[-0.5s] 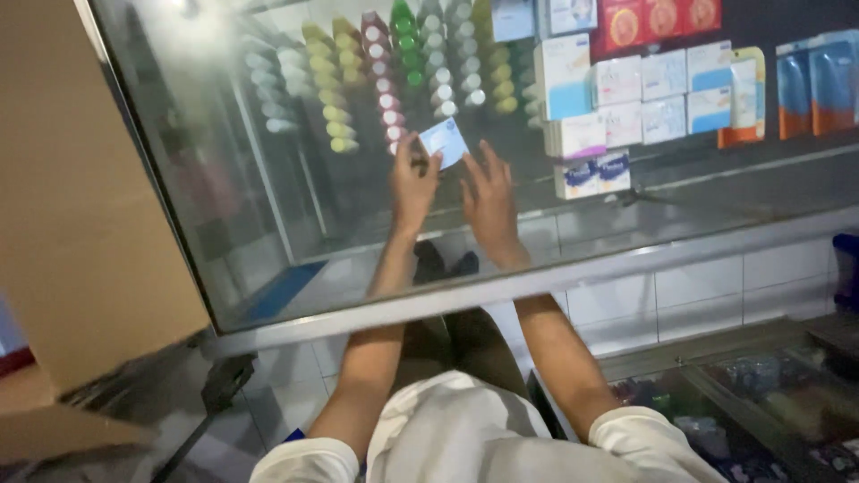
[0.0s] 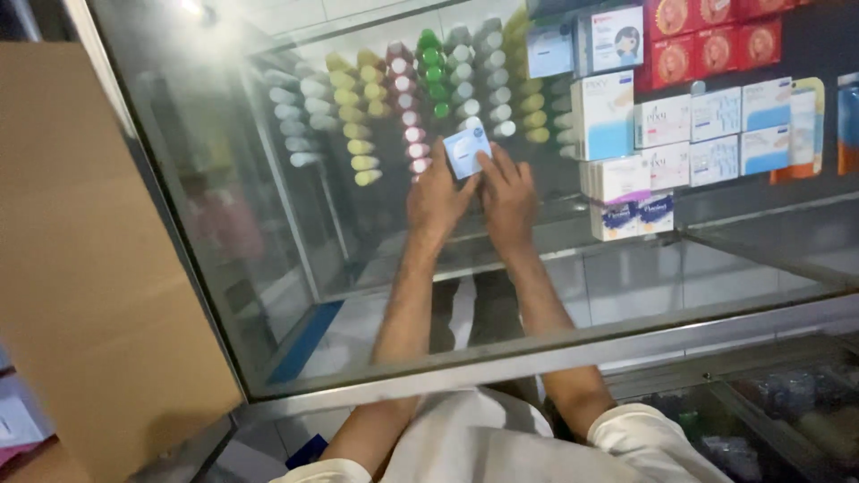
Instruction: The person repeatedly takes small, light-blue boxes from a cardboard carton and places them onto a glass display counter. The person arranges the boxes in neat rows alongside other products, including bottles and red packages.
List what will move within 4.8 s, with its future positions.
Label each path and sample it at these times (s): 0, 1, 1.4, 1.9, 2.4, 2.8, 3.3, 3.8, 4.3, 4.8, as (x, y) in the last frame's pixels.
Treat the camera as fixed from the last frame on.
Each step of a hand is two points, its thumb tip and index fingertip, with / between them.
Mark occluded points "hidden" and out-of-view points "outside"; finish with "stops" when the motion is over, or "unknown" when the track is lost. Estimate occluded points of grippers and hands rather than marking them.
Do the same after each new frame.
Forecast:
small light-blue box: (467, 149) (465, 111) (471, 78) (459, 50) (449, 12) outside outside stops
small light-blue box: (549, 51) (527, 65) (516, 64) (510, 33) (506, 2) outside stops
left hand: (475, 174)/(439, 140) (471, 131)/(444, 91) (475, 101)/(448, 66) (446, 114)/(413, 78) (441, 132)/(410, 98) (441, 132)/(414, 96) (442, 130)/(411, 94) (448, 133)/(415, 97) (458, 122)/(427, 88) (479, 137)/(448, 102)
right hand: (484, 178)/(478, 154) (511, 116)/(512, 80) (493, 126)/(487, 89) (481, 106)/(482, 55) (473, 66)/(475, 5) (436, 57)/(434, 15) (440, 51)/(447, 1) (471, 56)/(486, 13) (471, 56)/(482, 3) (463, 64)/(483, 11)

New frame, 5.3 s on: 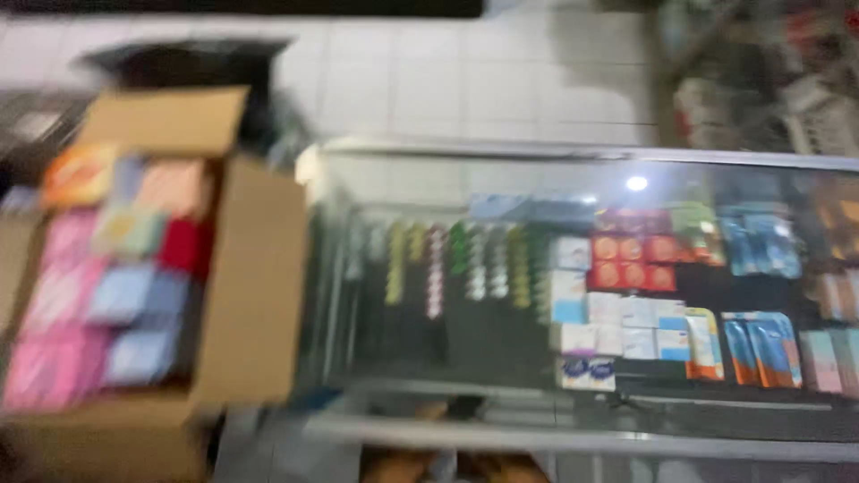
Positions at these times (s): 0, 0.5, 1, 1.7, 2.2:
small light-blue box: (127, 293) (127, 293) (127, 293) (47, 461) outside
left hand: (442, 419)/(439, 396) outside outside outside outside
right hand: (469, 444)/(471, 411) outside (163, 417)/(135, 378) outside outside

